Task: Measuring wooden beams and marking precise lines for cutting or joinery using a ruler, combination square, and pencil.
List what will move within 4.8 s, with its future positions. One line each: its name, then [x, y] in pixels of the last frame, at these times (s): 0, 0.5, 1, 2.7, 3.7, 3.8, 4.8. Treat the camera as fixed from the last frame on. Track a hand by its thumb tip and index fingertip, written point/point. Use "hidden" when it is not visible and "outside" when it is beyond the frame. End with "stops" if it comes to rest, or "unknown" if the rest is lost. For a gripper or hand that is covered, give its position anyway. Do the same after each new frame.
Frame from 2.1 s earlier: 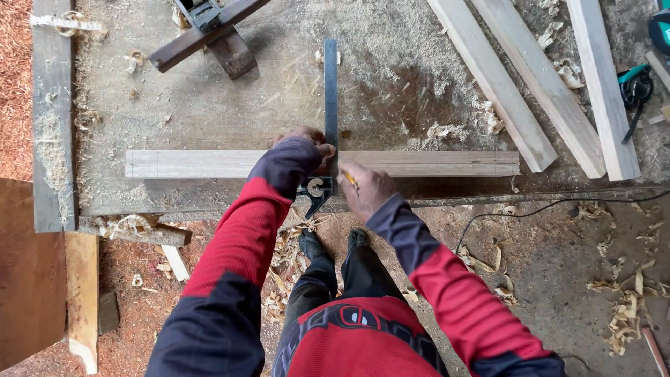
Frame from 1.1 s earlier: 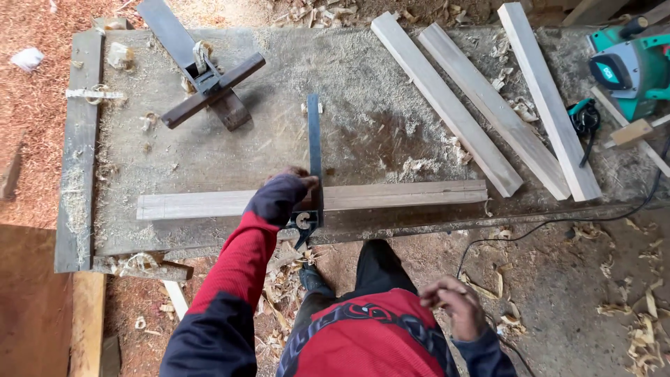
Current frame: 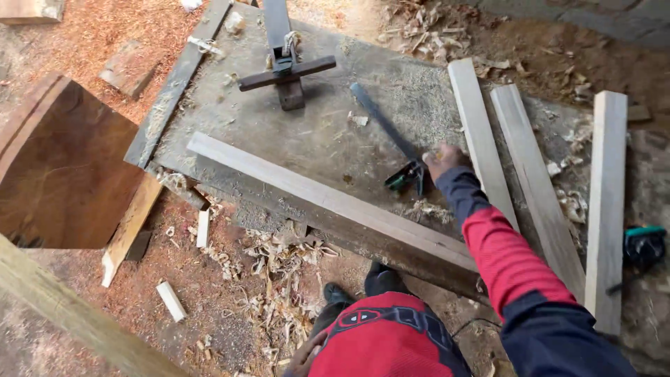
combination square: [396, 138] [420, 132] stops
yellow pencil: [438, 158] hidden hidden [285, 296] hidden hidden [295, 288]
right hand: [424, 159]/[426, 160] [424, 330]/[426, 330] outside/[437, 374] [284, 279]/[293, 280] [364, 249]/[383, 214] [336, 221]/[337, 183] [289, 279]/[294, 283]

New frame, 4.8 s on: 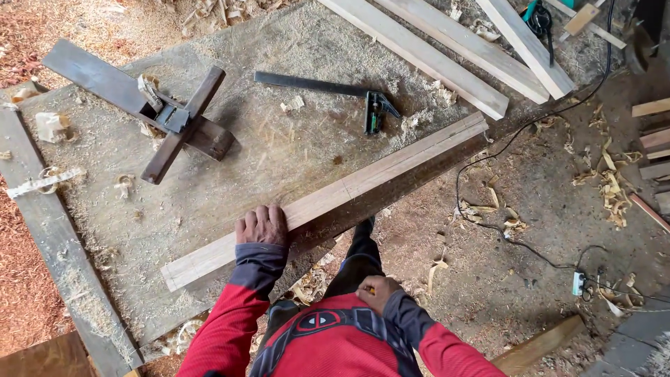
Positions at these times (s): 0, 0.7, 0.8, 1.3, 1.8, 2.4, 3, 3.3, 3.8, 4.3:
combination square: [333, 88] [333, 88] [333, 88] [333, 88] [333, 88] [333, 88] [333, 88] [333, 88] [333, 88] [317, 106]
yellow pencil: [370, 290] [401, 164] [387, 134] hidden hidden hidden hidden hidden hidden hidden
short pale wooden beam: [411, 49] [411, 49] [411, 49] [411, 49] [413, 55] [425, 246] [396, 127] [363, 90] [346, 72] [346, 72]
left hand: [279, 218]/[274, 214] [281, 222]/[272, 216] [282, 224]/[270, 217] [281, 230]/[260, 212] [284, 240]/[259, 214] [423, 260]/[396, 237] [394, 346]/[376, 343] [438, 271]/[415, 273] [352, 133]/[336, 133] [337, 137]/[326, 130]
right hand: [360, 291]/[363, 289] [384, 160]/[391, 156] [376, 136]/[390, 122] [395, 88]/[410, 65] [421, 88]/[424, 75] [492, 242]/[457, 228] [420, 140]/[413, 126] [384, 106]/[377, 79] [383, 80]/[372, 69] [395, 74]/[392, 78]

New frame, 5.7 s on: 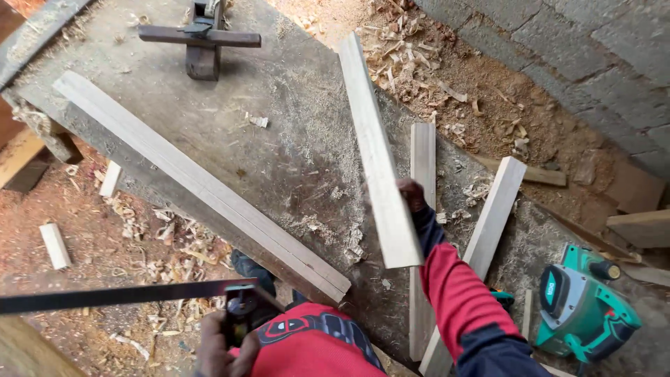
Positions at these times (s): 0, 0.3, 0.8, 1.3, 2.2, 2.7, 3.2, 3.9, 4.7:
combination square: [157, 293] [127, 312] [123, 324] [233, 234] [408, 179] [502, 215] [506, 213] [467, 195] [467, 200]
yellow pencil: hidden hidden hidden hidden hidden hidden hidden [548, 182] [546, 196]
short pale wooden beam: [377, 152] [393, 155] [379, 165] [367, 147] [375, 144] [388, 157] [399, 174] [367, 179] [370, 177]
left hand: [253, 331]/[234, 315] [241, 342]/[218, 327] [245, 343]/[224, 333] [306, 310]/[294, 290] [422, 260]/[413, 239] [407, 198]/[362, 171] [423, 195]/[401, 181] [357, 193]/[383, 212] [357, 194]/[386, 205]
right hand: [394, 187]/[369, 184] [421, 191]/[383, 192] [370, 220]/[388, 203] [380, 175]/[363, 185] [458, 217]/[434, 217] [515, 258]/[512, 253] [567, 252]/[550, 255] [527, 198]/[518, 211] [526, 211]/[516, 225]

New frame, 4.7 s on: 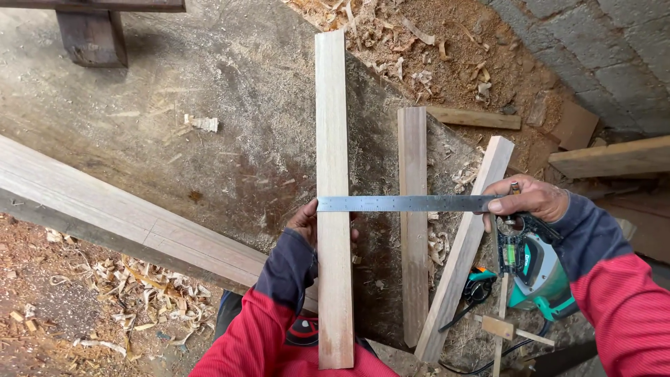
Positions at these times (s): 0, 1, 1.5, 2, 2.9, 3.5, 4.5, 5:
yellow pencil: [514, 190] [517, 188] [517, 189] [516, 188] [515, 187] [513, 186] [504, 183] [500, 182]
right hand: [496, 208]/[483, 216] [500, 208]/[486, 214] [501, 207]/[488, 214] [501, 206]/[488, 213] [498, 205]/[485, 212] [497, 204]/[485, 211] [489, 200]/[476, 206] [483, 198]/[471, 204]

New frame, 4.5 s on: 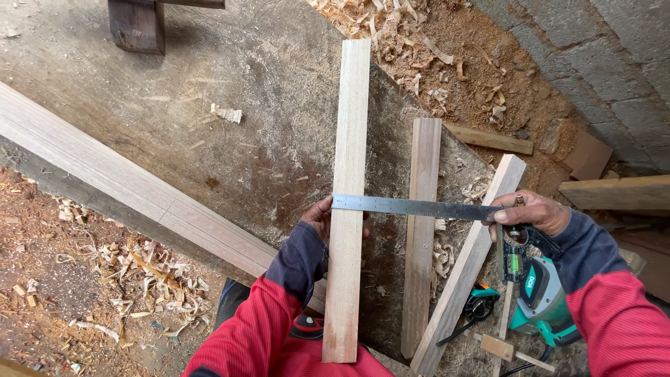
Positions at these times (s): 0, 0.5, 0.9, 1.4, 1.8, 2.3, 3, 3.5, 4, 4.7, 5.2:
combination square: [446, 210] [444, 208] [443, 207] [443, 208] [439, 209] [466, 191] [312, 268] outside outside outside outside
yellow pencil: [518, 202] [514, 200] [512, 197] [514, 198] [511, 202] hidden hidden hidden hidden [147, 201] [153, 176]
short pale wooden beam: [348, 201] [347, 200] [346, 200] [349, 199] [346, 200] [334, 132] [312, 192] stops
left hand: [328, 196]/[358, 200] [325, 194]/[353, 198] [325, 194]/[353, 199] [327, 195]/[356, 200] [322, 191]/[352, 197] [334, 137]/[334, 144] [315, 282]/[328, 263] outside outside outside outside
right hand: [502, 217]/[488, 223] [496, 215]/[483, 220] [495, 213]/[482, 217] [497, 213]/[484, 218] [494, 215]/[482, 221] [497, 239]/[478, 235] [346, 348]/[345, 329] outside [143, 365]/[148, 345] [131, 199]/[141, 194] [129, 172]/[142, 173]

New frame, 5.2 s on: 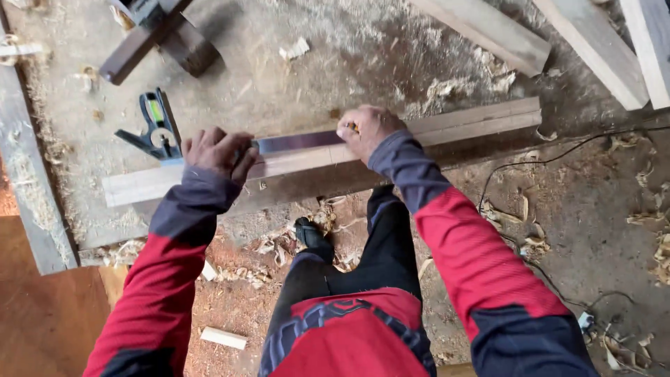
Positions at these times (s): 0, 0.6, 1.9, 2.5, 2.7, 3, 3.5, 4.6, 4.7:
combination square: [239, 150] [248, 154] [233, 165] [241, 146] [248, 144] [235, 149] [232, 147] stops
yellow pencil: [351, 127] [353, 133] hidden [444, 197] [442, 186] [443, 181] [432, 181] [368, 138] [368, 138]
left hand: [255, 156]/[251, 142] [258, 158]/[252, 152] [233, 169]/[224, 159] [252, 153]/[249, 148] [247, 158]/[246, 151] [244, 159]/[241, 151] [248, 155]/[243, 147] stops
right hand: [340, 134]/[343, 133] [342, 137]/[346, 134] [417, 160]/[413, 174] [476, 169]/[435, 188] [483, 162]/[437, 180] [482, 159]/[436, 175] [467, 161]/[427, 176] [353, 138]/[361, 138] [353, 138]/[360, 139]

